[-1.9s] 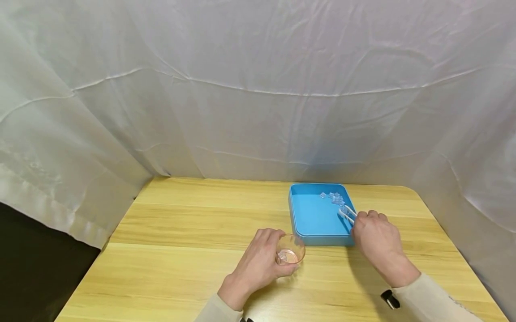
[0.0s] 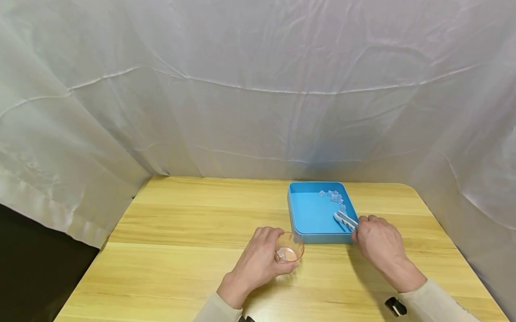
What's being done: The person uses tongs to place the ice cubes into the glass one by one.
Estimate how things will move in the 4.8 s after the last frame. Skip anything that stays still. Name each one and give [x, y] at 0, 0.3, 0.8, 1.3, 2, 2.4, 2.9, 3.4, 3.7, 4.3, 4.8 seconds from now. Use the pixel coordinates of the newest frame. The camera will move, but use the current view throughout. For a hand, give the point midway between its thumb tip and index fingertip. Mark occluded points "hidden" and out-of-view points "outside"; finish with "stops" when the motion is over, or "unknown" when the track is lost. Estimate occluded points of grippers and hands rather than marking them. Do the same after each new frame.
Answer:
white and gold tongs: [351, 223] [351, 224] [350, 222] [342, 221] [325, 240] [320, 249] [317, 252] stops
clear ice cube: [338, 215] [337, 215] [335, 212] [324, 207] [297, 225] [293, 235] [291, 239] [290, 240] [291, 240] [283, 253] [283, 253]
right hand: [363, 232] [363, 232] [363, 232] [356, 233] [340, 251] [337, 259] [334, 262] stops

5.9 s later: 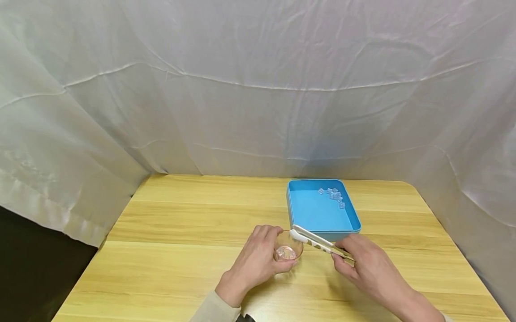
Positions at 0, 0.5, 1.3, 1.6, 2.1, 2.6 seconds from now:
white and gold tongs: [321, 243] [335, 222] [351, 214] stops
right hand: [336, 254] [349, 234] [365, 226] [362, 224] stops

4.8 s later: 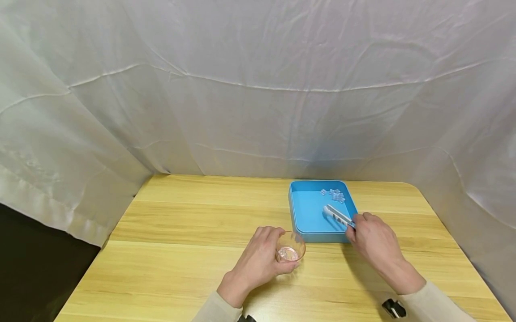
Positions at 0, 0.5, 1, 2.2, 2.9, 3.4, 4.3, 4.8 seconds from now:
white and gold tongs: [343, 219] [337, 223] [330, 238] [320, 252] stops
clear ice cube: [327, 207] [317, 209] [304, 221] [293, 238] [293, 237] [290, 251] hidden hidden
right hand: [355, 230] [351, 236] [345, 250] [335, 262] stops

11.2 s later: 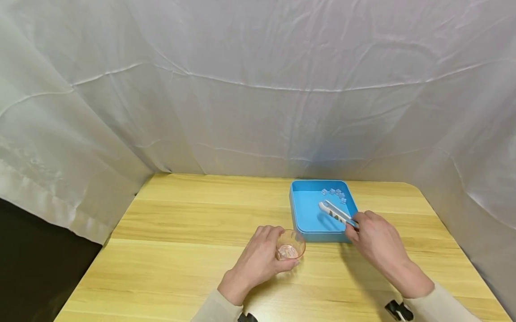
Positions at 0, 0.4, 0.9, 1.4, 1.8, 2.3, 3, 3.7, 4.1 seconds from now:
white and gold tongs: [341, 216] [338, 220] [331, 231] [319, 247] [316, 253] stops
clear ice cube: [323, 204] [319, 207] [308, 217] [293, 234] [290, 240] [290, 241] [287, 250] hidden hidden
right hand: [354, 230] [354, 234] [346, 243] [334, 259] [331, 262] stops

